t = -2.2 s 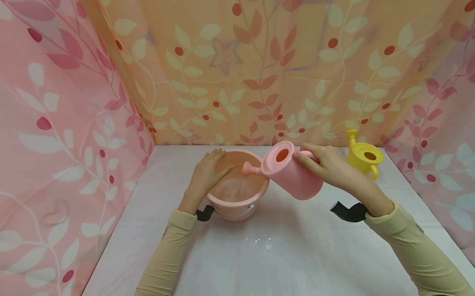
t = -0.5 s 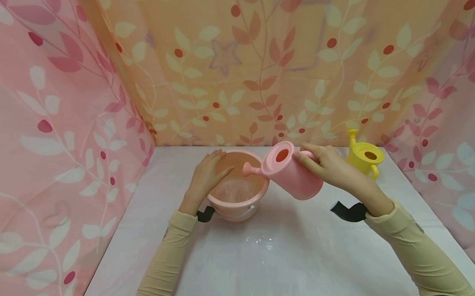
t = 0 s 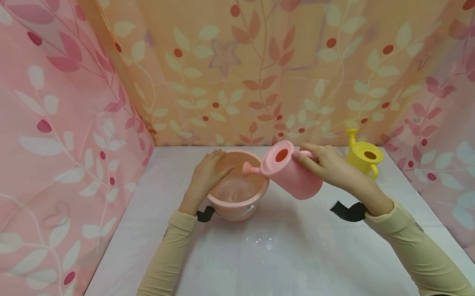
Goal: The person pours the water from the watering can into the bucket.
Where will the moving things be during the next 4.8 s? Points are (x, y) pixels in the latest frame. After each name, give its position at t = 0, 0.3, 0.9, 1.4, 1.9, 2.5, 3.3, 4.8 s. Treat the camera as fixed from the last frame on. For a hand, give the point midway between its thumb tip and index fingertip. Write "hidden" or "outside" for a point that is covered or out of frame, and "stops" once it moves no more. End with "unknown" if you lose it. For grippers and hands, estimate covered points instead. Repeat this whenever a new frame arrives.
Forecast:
right hand: (299, 162) (299, 162) (299, 162) (299, 162) (298, 161) (296, 161) (295, 160) (290, 157)

